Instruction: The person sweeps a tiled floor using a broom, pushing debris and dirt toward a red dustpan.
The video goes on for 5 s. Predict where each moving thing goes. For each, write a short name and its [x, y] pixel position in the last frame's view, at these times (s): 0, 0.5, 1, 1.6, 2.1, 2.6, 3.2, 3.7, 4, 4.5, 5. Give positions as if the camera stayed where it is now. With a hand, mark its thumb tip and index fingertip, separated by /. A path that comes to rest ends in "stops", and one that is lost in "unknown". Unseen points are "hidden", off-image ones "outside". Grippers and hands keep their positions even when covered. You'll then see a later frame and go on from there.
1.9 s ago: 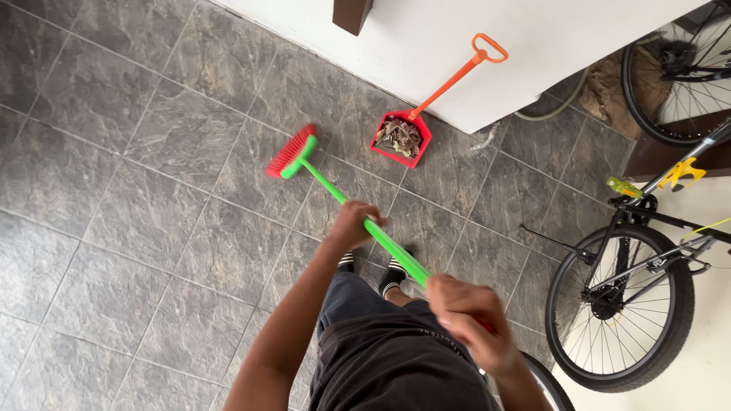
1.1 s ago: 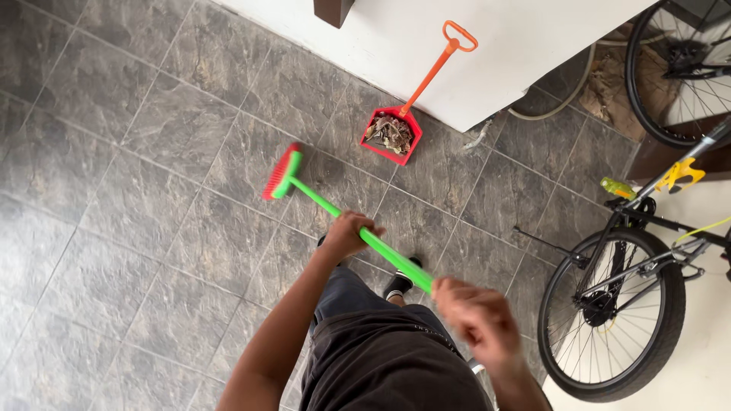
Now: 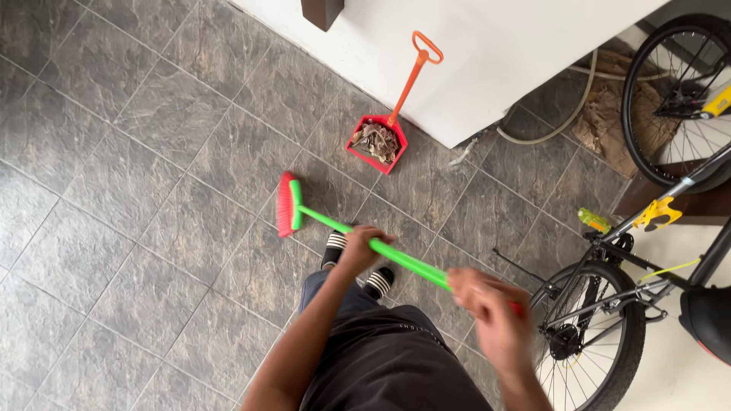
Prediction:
green broom with red bristles: [378, 247] [376, 239] [385, 246] [347, 234] [388, 220] [341, 229] [389, 207] [383, 190] [407, 208] [397, 191] [433, 239]
left hand: [392, 238]/[385, 242] [391, 236]/[375, 237] [405, 254]/[389, 252] [365, 231]/[356, 232] [410, 227]/[398, 230] [363, 234]/[359, 234] [419, 221]/[415, 223] [409, 199]/[408, 196] [432, 219]/[432, 219] [414, 187]/[413, 187] [438, 242]/[441, 238]
right hand: [480, 288]/[483, 319] [513, 312]/[517, 334] [460, 338]/[480, 372] [459, 249]/[452, 280] [481, 302]/[486, 332] [457, 232]/[445, 267] [510, 322]/[538, 357] [439, 272]/[455, 287] [546, 316]/[564, 345] [448, 292]/[467, 305] [559, 348]/[569, 351]

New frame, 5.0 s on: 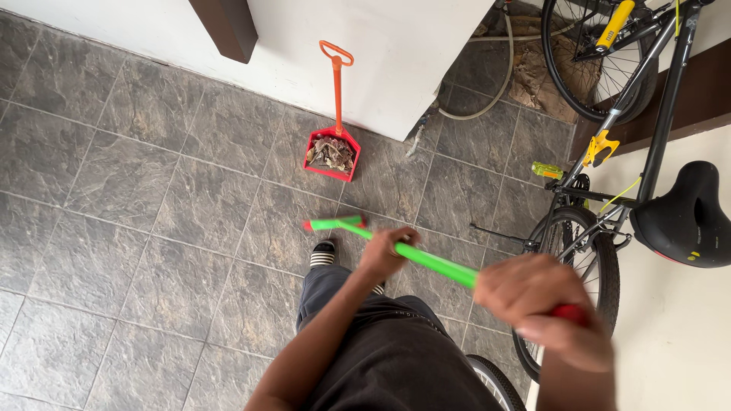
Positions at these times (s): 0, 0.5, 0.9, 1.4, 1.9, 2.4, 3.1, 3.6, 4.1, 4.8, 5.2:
green broom with red bristles: [403, 249] [425, 251] [412, 270] [378, 277] [268, 257] [239, 209] [252, 243] [249, 265] [286, 234] [313, 250] [380, 264]
left hand: [414, 245]/[416, 241] [430, 243]/[430, 241] [413, 263]/[418, 259] [391, 273]/[395, 266] [279, 255]/[280, 250] [264, 208]/[257, 203] [302, 241]/[281, 251] [283, 258]/[281, 248] [330, 223]/[327, 222] [345, 240]/[336, 242] [408, 261]/[396, 265]
right hand: [533, 333]/[544, 332] [628, 392]/[635, 378] [537, 357]/[538, 353] outside/[559, 408] [352, 237]/[362, 264] [263, 246]/[259, 259] [292, 333]/[309, 349] [309, 266]/[311, 297] [296, 365]/[319, 366] [328, 370]/[351, 370] outside

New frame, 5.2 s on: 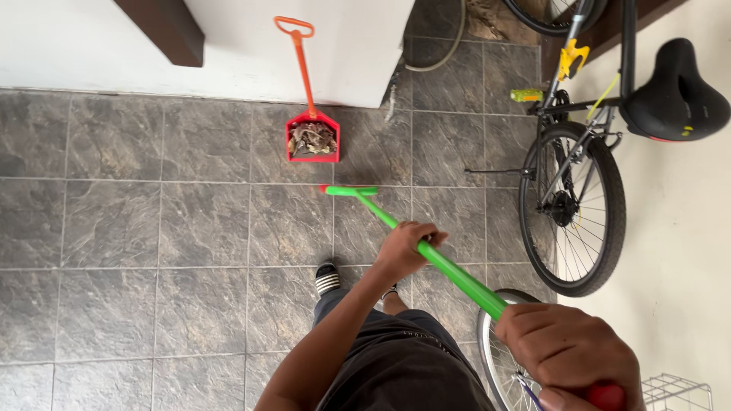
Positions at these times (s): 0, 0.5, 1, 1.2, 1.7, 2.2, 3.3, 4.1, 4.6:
green broom with red bristles: [426, 249] [452, 205] [527, 239] [547, 219] [507, 233] [503, 260] [411, 249] [410, 252] [389, 304]
left hand: [443, 241]/[431, 247] [455, 198]/[443, 199] [527, 241]/[502, 252] [546, 219]/[526, 227] [506, 229]/[491, 238] [513, 254]/[486, 267] [422, 218]/[418, 220] [419, 216]/[408, 236] [403, 257]/[398, 259]
right hand: [539, 405]/[559, 388] [492, 293]/[512, 300] [712, 335]/[702, 344] [641, 295]/[668, 312] [655, 261]/[664, 278] outside [511, 328]/[532, 325] [516, 327]/[533, 325] [663, 372]/[586, 373]

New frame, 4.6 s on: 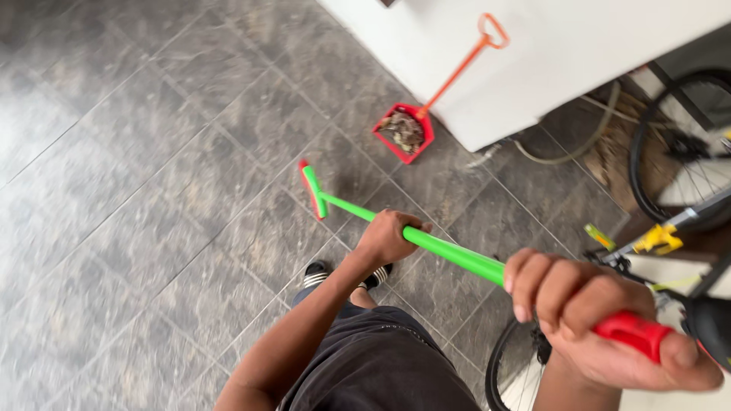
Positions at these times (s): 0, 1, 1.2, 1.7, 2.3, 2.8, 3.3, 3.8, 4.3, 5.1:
green broom with red bristles: [412, 235] [157, 257] [161, 204] [173, 213] [198, 210] [216, 238] [231, 281] [230, 303] [294, 272] [319, 228]
left hand: [430, 229]/[421, 232] [130, 224]/[151, 201] [92, 177]/[124, 154] [128, 186]/[163, 183] [163, 168]/[193, 173] [270, 245]/[243, 219] [258, 256]/[255, 270] [251, 288]/[250, 294] [328, 247]/[326, 251] [333, 227]/[327, 220]
right hand: [678, 337]/[583, 340] [153, 185]/[163, 219] [155, 160]/[148, 184] [174, 176]/[171, 194] [209, 154]/[190, 173] [196, 193]/[196, 224] [226, 277]/[252, 279] [221, 279]/[242, 287] [303, 286]/[303, 305] [354, 198]/[377, 222]

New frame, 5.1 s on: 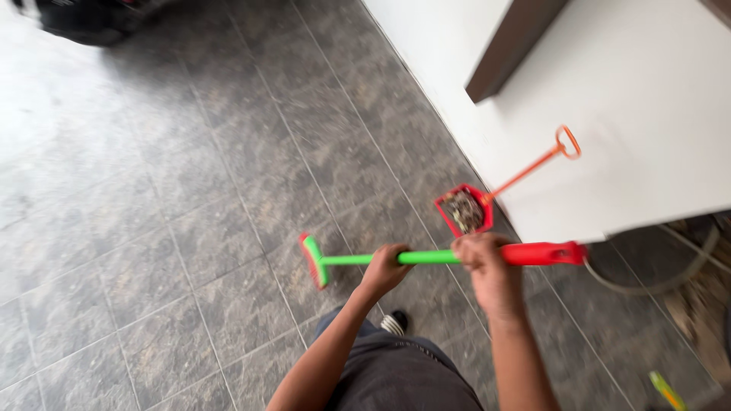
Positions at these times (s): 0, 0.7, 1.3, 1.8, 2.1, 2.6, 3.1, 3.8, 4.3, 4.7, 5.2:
green broom with red bristles: [413, 257] [417, 255] [341, 271] [179, 268] [151, 250] [157, 209] [101, 183] [61, 217] [103, 160] [66, 126] outside
left hand: [414, 263]/[410, 256] [425, 259]/[427, 247] [363, 275]/[359, 268] [199, 262]/[195, 266] [183, 241]/[181, 242] [208, 201]/[211, 207] [161, 187]/[159, 194] [101, 218]/[98, 220] [165, 161]/[170, 162] [134, 135]/[136, 142] outside
right hand: [473, 237]/[486, 265] [432, 248]/[437, 266] [374, 260]/[400, 280] [193, 243]/[204, 255] [141, 244]/[150, 247] [91, 236]/[114, 231] [80, 148]/[123, 164] [54, 198]/[50, 201] [9, 174]/[30, 164] outside/[1, 118] outside

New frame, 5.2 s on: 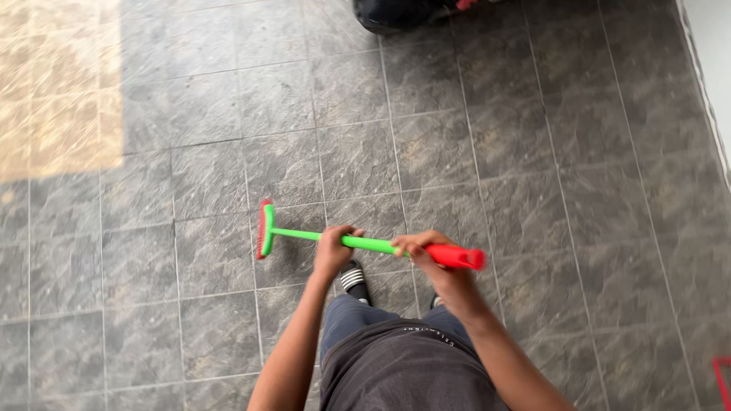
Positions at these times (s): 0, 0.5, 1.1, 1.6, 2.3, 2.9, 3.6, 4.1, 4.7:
green broom with red bristles: [356, 242] [342, 208] [407, 188] [360, 128] [416, 176] [357, 74] [355, 55] [382, 14] [362, 71]
left hand: [363, 232]/[356, 234] [363, 211]/[359, 209] [422, 217]/[429, 210] [365, 156]/[364, 151] [434, 212]/[436, 212] [371, 122]/[380, 119] [368, 107]/[374, 106] [398, 89]/[401, 87] [360, 107]/[366, 106]
right hand: [412, 251]/[407, 251] [365, 209]/[361, 225] [360, 168]/[371, 190] [419, 101]/[407, 113] [400, 138]/[397, 156] [410, 40]/[401, 73] [366, 9]/[359, 18] outside [420, 55]/[397, 67]

